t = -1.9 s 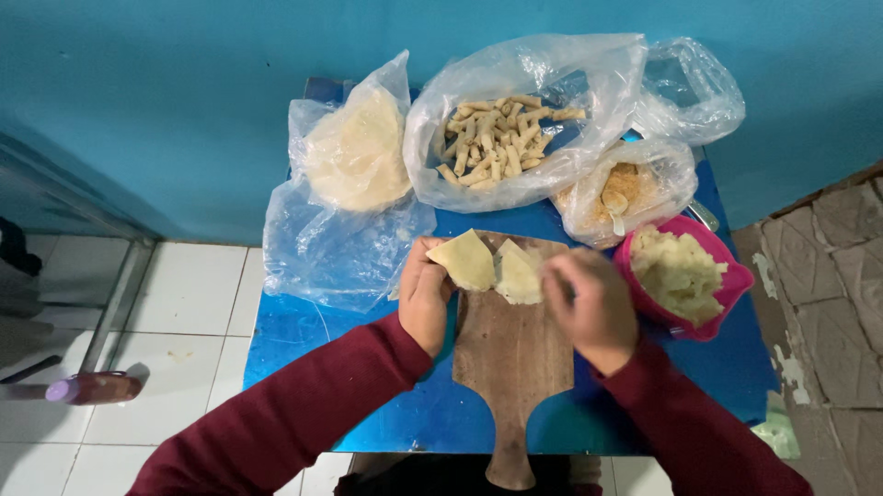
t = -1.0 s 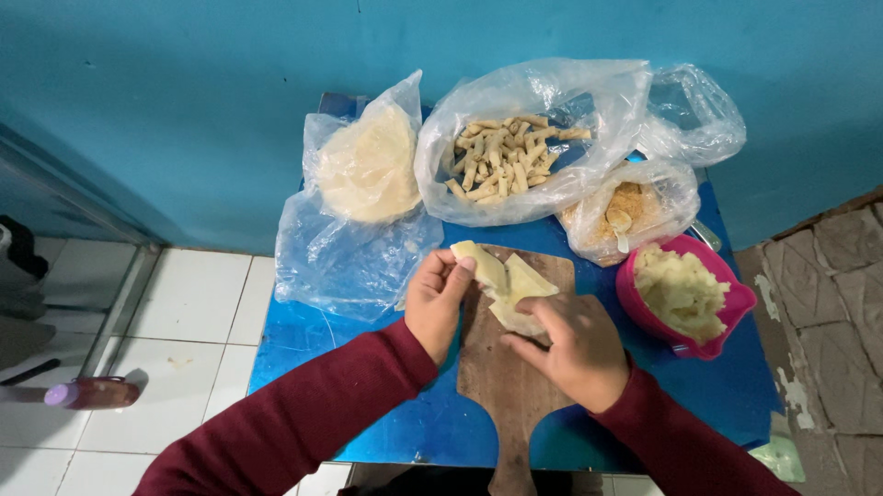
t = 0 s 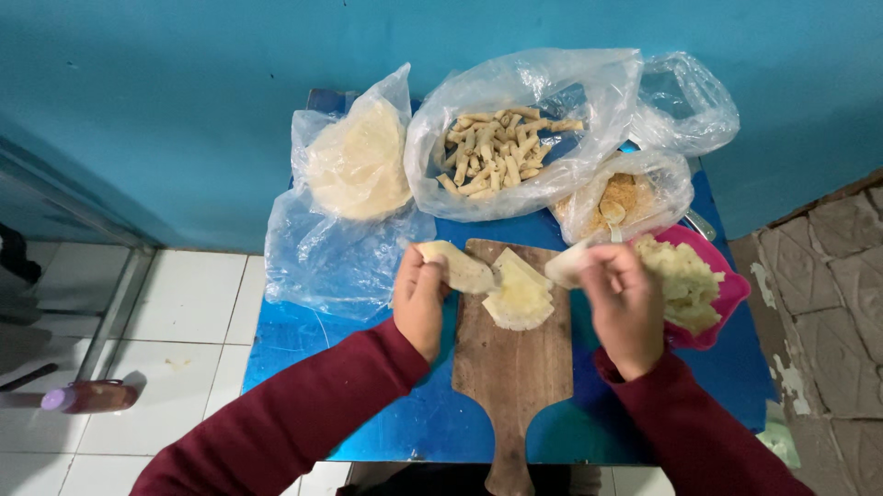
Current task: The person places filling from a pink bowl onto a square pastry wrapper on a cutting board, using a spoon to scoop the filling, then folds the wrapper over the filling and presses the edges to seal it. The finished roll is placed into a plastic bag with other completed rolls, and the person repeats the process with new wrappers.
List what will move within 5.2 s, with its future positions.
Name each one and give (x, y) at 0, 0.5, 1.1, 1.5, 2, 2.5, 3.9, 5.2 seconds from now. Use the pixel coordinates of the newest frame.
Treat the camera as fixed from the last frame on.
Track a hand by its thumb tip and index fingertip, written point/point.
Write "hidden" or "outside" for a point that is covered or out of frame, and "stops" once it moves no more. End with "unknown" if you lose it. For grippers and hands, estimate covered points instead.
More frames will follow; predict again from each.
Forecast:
pale yellow pastry wrapper: (459, 267) (462, 263) (473, 276) (518, 313) (514, 319) stops
pale yellow pastry wrapper: (567, 265) (513, 296) (509, 305) hidden hidden hidden hidden hidden
left hand: (436, 259)/(448, 254) (461, 262)/(443, 253) (470, 275)/(462, 242) (502, 317)/(504, 279) (505, 329)/(511, 280) (512, 328)/(506, 292) (510, 321)/(504, 289) (508, 320)/(502, 288)
right hand: (589, 258)/(586, 253) (524, 326)/(526, 322) (522, 325)/(526, 310) (532, 316)/(532, 272) (526, 323)/(519, 283) (635, 330)/(653, 282) (647, 321)/(668, 315) (638, 334)/(650, 301)

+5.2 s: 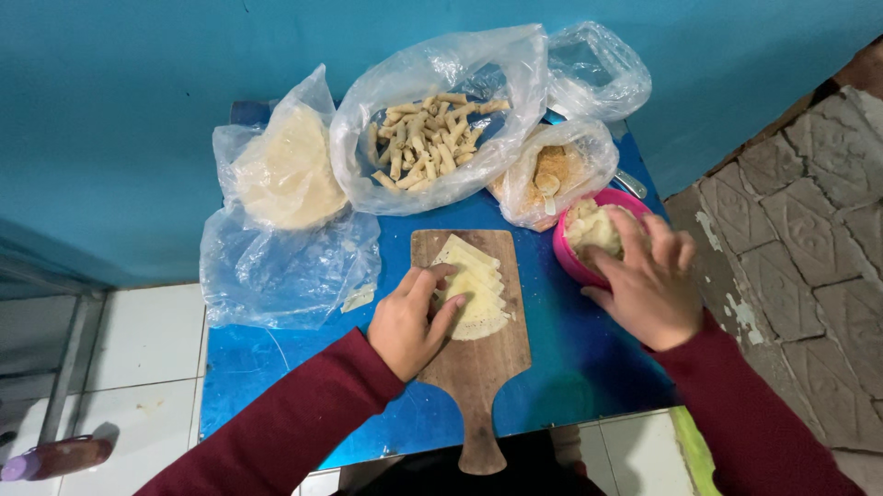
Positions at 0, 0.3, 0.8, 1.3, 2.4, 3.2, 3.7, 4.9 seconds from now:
left hand: (461, 301)/(452, 271) (462, 301)/(452, 271) (459, 299)/(451, 269) (450, 303)/(445, 252) (451, 303)/(436, 255) stops
right hand: (590, 295)/(595, 262) (577, 283)/(587, 264) (574, 282)/(602, 271) (514, 301)/(470, 287) (509, 248)/(455, 242) (497, 242)/(455, 231) (502, 249)/(461, 230) (494, 258)/(457, 232)

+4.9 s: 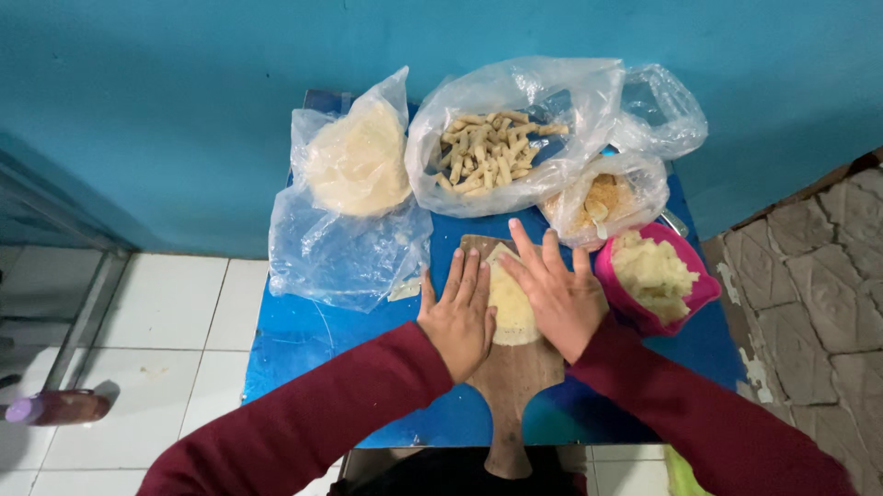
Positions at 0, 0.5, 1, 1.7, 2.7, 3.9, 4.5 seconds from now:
right hand: (538, 277)/(506, 246) (560, 336)/(510, 303) (634, 326)/(637, 286) (625, 316)/(642, 302) (568, 323)/(513, 304) (550, 290)/(503, 273) (573, 343)/(511, 331)

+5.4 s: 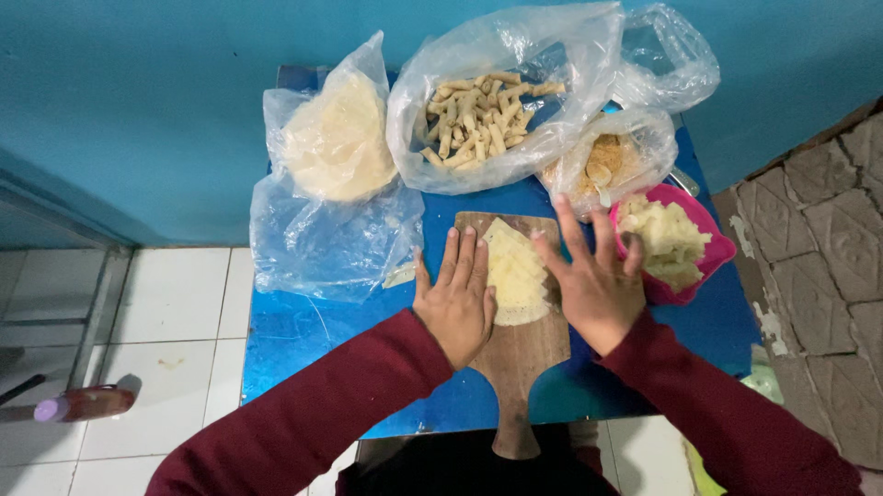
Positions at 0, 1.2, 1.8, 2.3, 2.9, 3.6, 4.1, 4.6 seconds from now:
small white plastic spoon: (602, 185) (602, 185) (602, 185) (602, 185) (604, 188) (639, 162) (634, 173) (628, 174)
left hand: (489, 291)/(478, 240) (491, 292)/(479, 241) (490, 291)/(479, 240) (490, 292)/(478, 240) (488, 287)/(476, 239) (498, 291)/(485, 246) (497, 298)/(482, 283) (493, 300)/(474, 292)
right hand: (575, 267)/(533, 234) (559, 325)/(522, 299) (549, 318)/(543, 306) (556, 314)/(561, 307) (601, 195)/(599, 177) (659, 152)/(657, 156) (670, 162)/(666, 169) (669, 168)/(662, 172)

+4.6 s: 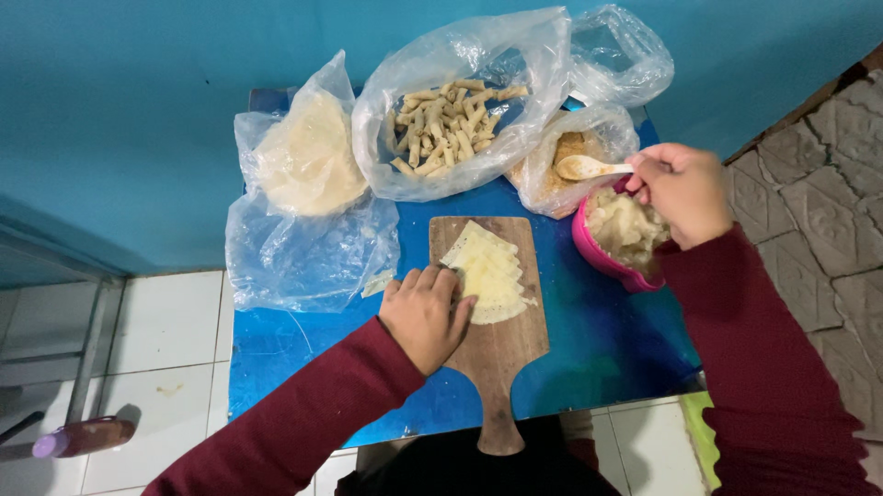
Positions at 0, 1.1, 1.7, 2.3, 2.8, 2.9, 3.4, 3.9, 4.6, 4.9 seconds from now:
small white plastic spoon: (596, 168) (511, 304) (575, 172) (572, 182) stops
left hand: (471, 300)/(452, 295) (461, 309)/(444, 298) (463, 309)/(451, 298) (483, 306)/(485, 277) (482, 308)/(488, 280) (482, 311)/(487, 294) (478, 316)/(485, 301) (481, 302)/(477, 294) stops
right hand: (633, 160)/(627, 164) (560, 336)/(541, 321) (593, 194)/(595, 169) (519, 308)/(528, 302) (515, 297)/(507, 278) (513, 296)/(504, 276) (513, 316)/(502, 298) (498, 305)/(503, 296) (495, 292)/(493, 284) (496, 293)/(495, 285)

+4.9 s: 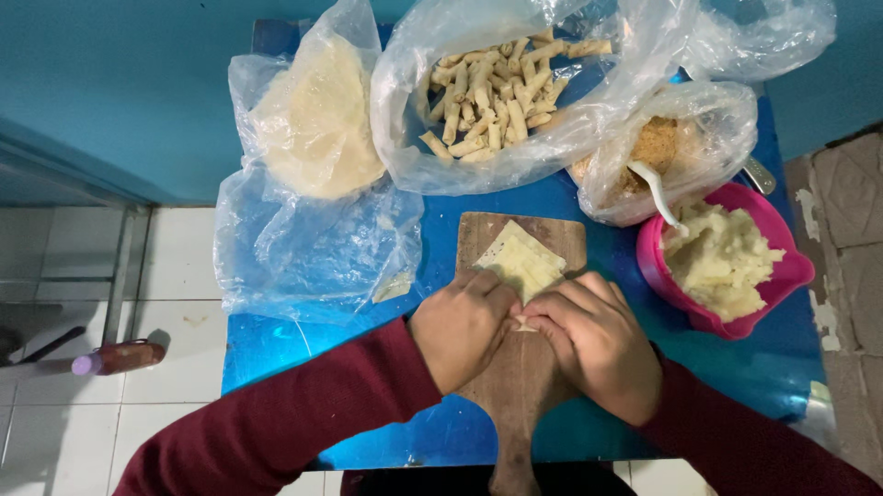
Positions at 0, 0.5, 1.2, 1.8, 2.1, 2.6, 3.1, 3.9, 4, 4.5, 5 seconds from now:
small white plastic spoon: (655, 189) (655, 189) (655, 189) (655, 189) (655, 189) (655, 189) (701, 131) (689, 165) (672, 192) (564, 283) (550, 316)
pale yellow pastry wrapper: (520, 309) (522, 300) (520, 294) (514, 264) (525, 252) hidden hidden hidden hidden hidden hidden
left hand: (513, 325)/(510, 309) (501, 315)/(513, 305) (509, 298)/(509, 287) (507, 291)/(504, 259) (519, 294)/(522, 256) (513, 132)/(482, 67) (649, 290)/(626, 264) (616, 340)/(628, 324) (539, 299)/(547, 286) (490, 308)/(476, 295) (498, 308)/(490, 291)
right hand: (531, 321)/(532, 312) (538, 314)/(532, 307) (534, 306)/(537, 295) (548, 280)/(528, 257) (556, 278)/(558, 244) (654, 235)/(683, 194) (674, 136)/(677, 129) (759, 137)/(729, 151) (753, 172)/(717, 189) (607, 264)/(585, 265) (588, 354)/(566, 333)

